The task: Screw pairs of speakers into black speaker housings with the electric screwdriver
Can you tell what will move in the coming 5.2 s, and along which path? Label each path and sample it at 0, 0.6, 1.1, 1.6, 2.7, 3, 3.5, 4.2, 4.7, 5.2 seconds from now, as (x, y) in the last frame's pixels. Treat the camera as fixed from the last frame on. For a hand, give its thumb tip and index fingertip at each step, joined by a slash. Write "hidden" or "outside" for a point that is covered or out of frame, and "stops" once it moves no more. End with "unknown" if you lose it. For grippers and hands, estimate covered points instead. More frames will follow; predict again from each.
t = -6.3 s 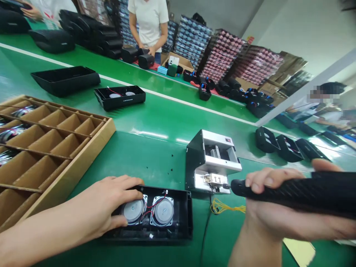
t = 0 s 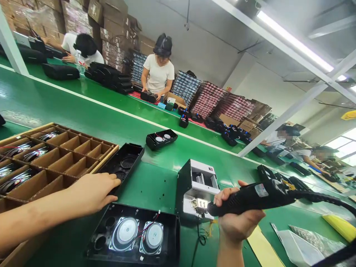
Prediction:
black electric screwdriver: (250, 199) (254, 207) (172, 176) (145, 173) (135, 175) (131, 177) (139, 175) (255, 197) (250, 198) (223, 233)
left hand: (112, 195)/(116, 190) (88, 258)/(120, 224) outside/(122, 239) outside/(123, 235) outside/(121, 236) (92, 266)/(121, 236) outside/(122, 237) outside/(152, 235) outside/(153, 238) outside/(152, 237)
right hand: (274, 216)/(239, 184) (288, 231)/(241, 185) (187, 182)/(163, 158) (150, 178)/(139, 164) (136, 188)/(129, 171) (133, 189)/(126, 173) (149, 185)/(135, 168) (282, 219)/(240, 181) (276, 222)/(236, 181) (243, 243)/(224, 203)

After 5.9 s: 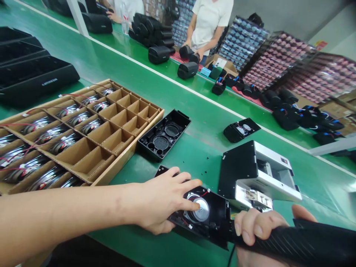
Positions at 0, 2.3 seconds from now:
black electric screwdriver: (309, 245) (309, 234)
left hand: (171, 226)/(196, 210) (186, 232)/(206, 223)
right hand: outside/(297, 208) (353, 243)/(294, 205)

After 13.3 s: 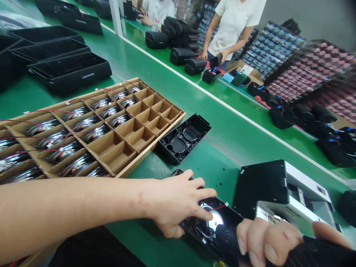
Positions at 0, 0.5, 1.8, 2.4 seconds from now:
black electric screwdriver: outside (287, 263) hidden hidden
left hand: (183, 235)/(212, 218) (186, 236)/(210, 219) (172, 223)/(200, 214) (168, 218)/(203, 214)

